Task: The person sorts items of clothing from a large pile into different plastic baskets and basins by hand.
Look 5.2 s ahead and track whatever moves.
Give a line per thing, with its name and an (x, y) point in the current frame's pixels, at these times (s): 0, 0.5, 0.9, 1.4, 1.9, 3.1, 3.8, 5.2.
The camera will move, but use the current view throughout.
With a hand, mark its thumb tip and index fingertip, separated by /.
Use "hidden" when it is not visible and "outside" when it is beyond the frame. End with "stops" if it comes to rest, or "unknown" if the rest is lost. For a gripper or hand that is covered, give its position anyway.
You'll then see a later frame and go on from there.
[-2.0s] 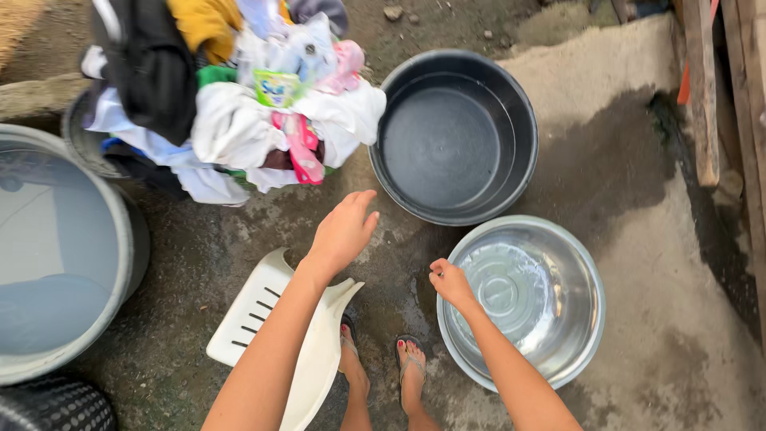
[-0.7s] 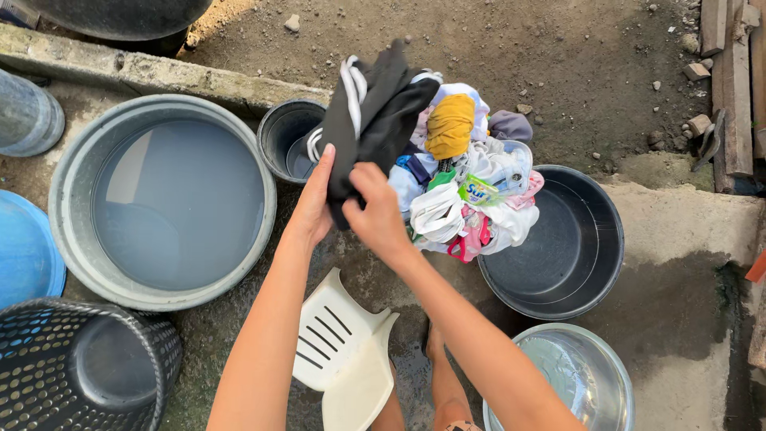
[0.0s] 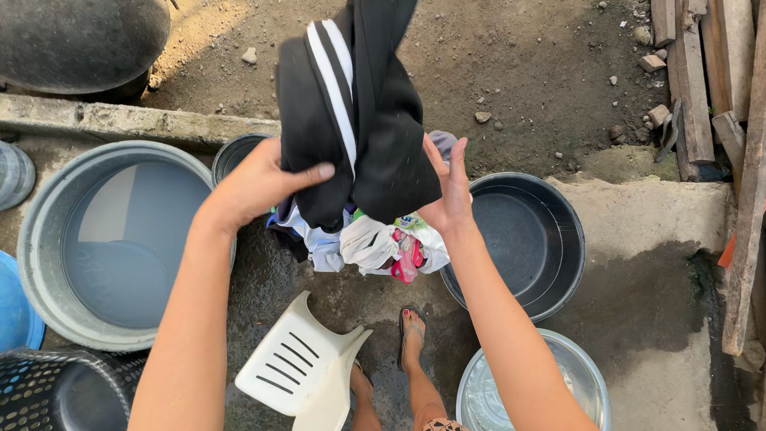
black garment with white stripes: (357, 126) (405, 215) (402, 210) (541, 158) (549, 203) (495, 188) stops
green Surf detergent sachet: (409, 223) (409, 223) (409, 223) (409, 223) (409, 223) (409, 223) (402, 163) (297, 290)
left hand: (325, 176)/(325, 151) (374, 207)/(360, 178) (222, 166)/(218, 149) (468, 206)/(461, 175) (510, 199)/(515, 181) (378, 167)/(372, 158) (341, 166)/(335, 154) (298, 150)/(306, 144)
right hand: (459, 144)/(414, 134) (440, 195)/(430, 189) (499, 179)/(489, 169) (603, 165)/(588, 134) (568, 216)/(587, 192) (396, 131)/(402, 122) (439, 184)/(445, 160) (400, 109)/(405, 74)

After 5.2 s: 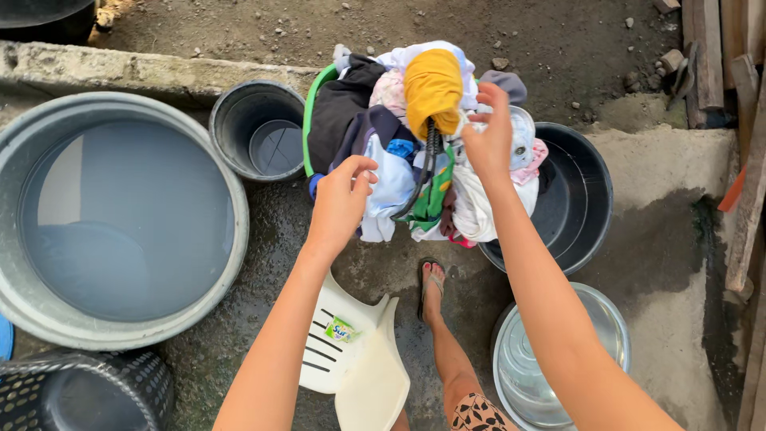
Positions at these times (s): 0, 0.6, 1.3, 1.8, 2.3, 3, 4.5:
mustard yellow garment: (432, 91) (478, 66) (559, 193) (582, 332) (531, 323) stops
white shirt with yellow trim: (437, 56) (437, 56) (437, 56) (437, 56) (437, 56) (437, 56) (384, 25)
left hand: (365, 178)/(371, 169) (463, 127)/(445, 65) (533, 168)/(538, 153) (563, 242)/(561, 239) (503, 209)/(503, 205) (407, 198)/(417, 195) outside
right hand: (470, 127)/(481, 89) (542, 71)/(545, 57) (639, 192)/(608, 175) (625, 345)/(637, 338) (532, 268)/(524, 261) (478, 137)/(474, 128) (455, 135)/(495, 92)

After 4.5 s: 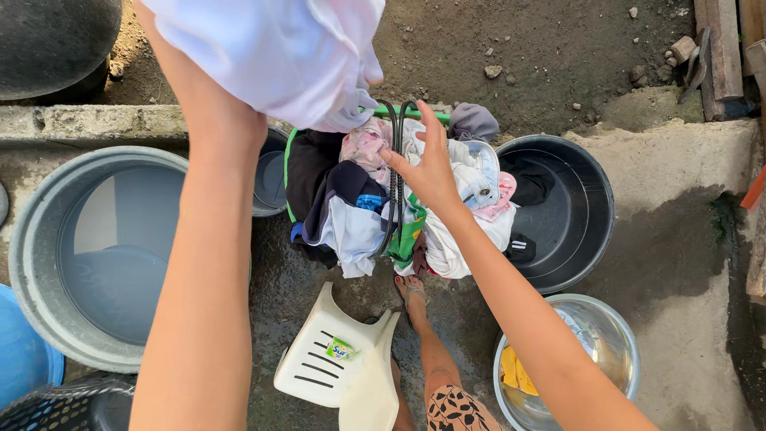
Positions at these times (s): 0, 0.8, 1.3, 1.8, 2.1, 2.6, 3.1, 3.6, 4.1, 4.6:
white shirt with yellow trim: (281, 54) (427, 104) (550, 145) (544, 218) (561, 222) (521, 214) (396, 248) (321, 287) (250, 362) (198, 418)
small white plastic chair: (341, 365) (341, 365) (341, 365) (341, 365) (341, 365) (341, 365) (341, 365) (402, 317) (325, 426) outside
black perforated laundry basket: (78, 407) (78, 407) (78, 407) (78, 407) (78, 407) (78, 407) (78, 407) (78, 407) (78, 407) outside
left hand: (220, 12)/outside (425, 120)/(415, 106) (556, 151)/(539, 157) (565, 234)/(545, 231) (570, 240)/(547, 225) (517, 244)/(490, 215) (377, 312)/(351, 283) (275, 377)/(251, 343) outside/(170, 426) outside
right hand: (386, 153)/(422, 99) (514, 124)/(484, 92) (672, 188)/(620, 152) (628, 254)/(601, 230) (655, 257)/(629, 233) (583, 250)/(556, 224) (422, 312)/(420, 270) (448, 332)/(449, 321) outside (268, 374)/(276, 368)

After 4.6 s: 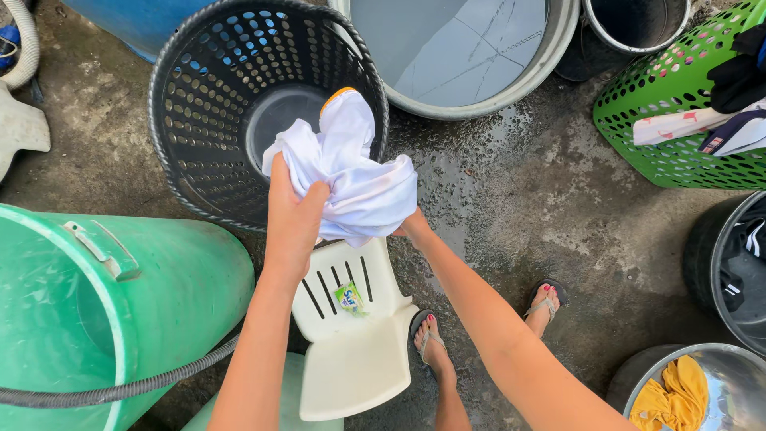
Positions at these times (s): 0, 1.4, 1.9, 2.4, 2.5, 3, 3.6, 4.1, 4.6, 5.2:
white shirt with yellow trim: (347, 177) (572, 259) (648, 291) (632, 311) (631, 301) (660, 287) stops
black perforated laundry basket: (269, 117) (532, 253) (583, 264) (615, 314) stops
white T-shirt with black print: outside outside outside outside outside outside outside outside outside (721, 249)
left hand: (326, 187)/(311, 147) (677, 321)/(680, 266) (712, 382)/(734, 340) (742, 379)/(762, 371) outside outside outside outside outside outside
right hand: (385, 203)/(384, 206) (549, 388)/(549, 373) (572, 363)/(562, 354) (706, 372)/(694, 356) (696, 349)/(693, 339) outside outside outside outside outside

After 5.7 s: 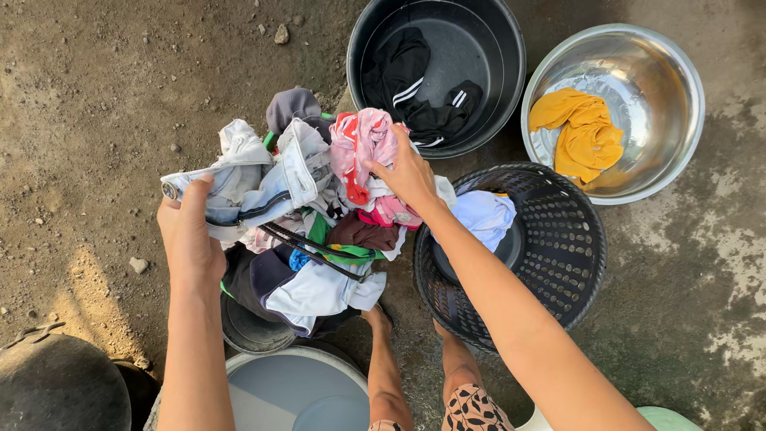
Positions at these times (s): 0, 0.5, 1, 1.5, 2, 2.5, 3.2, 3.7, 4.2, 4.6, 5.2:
white T-shirt with black print: (438, 194) (399, 195) (399, 195) (388, 208) (413, 247) (567, 256) (720, 357) (558, 261) (599, 256) (576, 269) (510, 195)
pale denim shorts: (251, 177) (226, 162) stops
light pink garment with red polka-dot trim: (364, 150) (335, 161) (326, 138) (508, 221) (519, 254) stops
hot pink printed garment: (393, 212) (386, 214) (379, 217) (361, 212) (365, 214) (440, 250) (481, 280) (465, 282) (461, 280) (492, 275) (442, 268)
small white garment: (414, 162) (414, 162) (414, 162) (414, 162) (353, 149) (416, 187) (453, 232) (468, 240) (473, 239) (512, 232) (456, 219)
left hand: (206, 180)/(208, 173) (270, 208)/(250, 151) (299, 126)/(311, 131) (520, 220)/(507, 210) (357, 199)/(345, 169) (422, 213)/(421, 209) (478, 255)/(469, 246) (461, 268)/(451, 253) (455, 265)/(451, 249) (484, 270)/(480, 249) (439, 257)/(435, 237)
right hand: (368, 165)/(395, 126) (329, 206)/(329, 203) (373, 245)/(391, 225) (376, 262)/(392, 243) (444, 276)/(433, 268) (619, 288)/(611, 254) (737, 330)/(727, 299) (627, 273)/(617, 261) (654, 262)/(648, 253) (621, 266)/(618, 261) (545, 237)/(538, 234)

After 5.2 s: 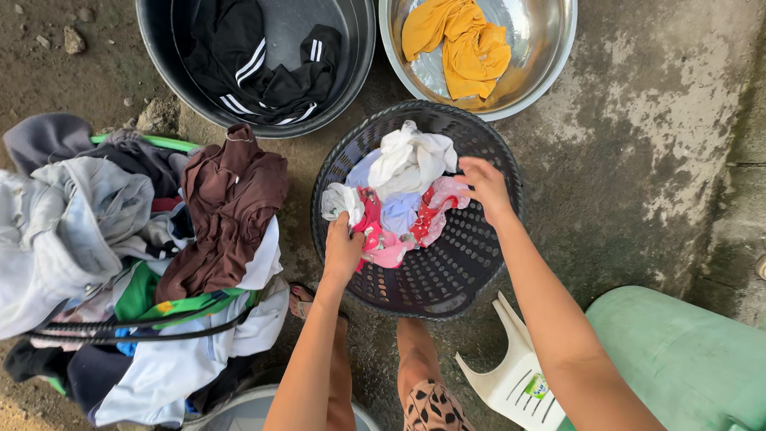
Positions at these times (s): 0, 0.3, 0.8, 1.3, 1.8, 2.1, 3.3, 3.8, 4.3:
mustard yellow garment: (458, 46) (458, 46) (458, 46) (458, 46) (458, 46) (458, 46) outside outside outside
light pink garment with red polka-dot trim: (440, 204) (442, 191) (451, 193) (445, 273) (474, 263) (503, 161) (479, 52) (451, 59) (455, 36)
hot pink printed garment: (378, 233) (382, 203) (381, 209) (426, 200) (454, 200) (469, 119) (469, 29) (484, 44) (491, 28)
small white garment: (342, 202) (361, 165) (357, 177) (408, 201) (423, 215) (452, 96) outside (472, 34) (468, 97)
left hand: (358, 235)/(347, 213) (366, 218)/(366, 193) (372, 220)/(377, 202) (421, 217)/(423, 204) (463, 227)/(455, 206) (469, 149)/(453, 124) (476, 65)/(449, 51) (435, 75)/(432, 74) (426, 128)/(436, 122)
right hand: (464, 169)/(458, 166) (451, 204)/(450, 199) (483, 203)/(466, 200) (431, 243)/(444, 208) (464, 225)/(452, 206) (527, 125)/(506, 124) outside (494, 66)/(484, 55) (461, 85)/(452, 80)

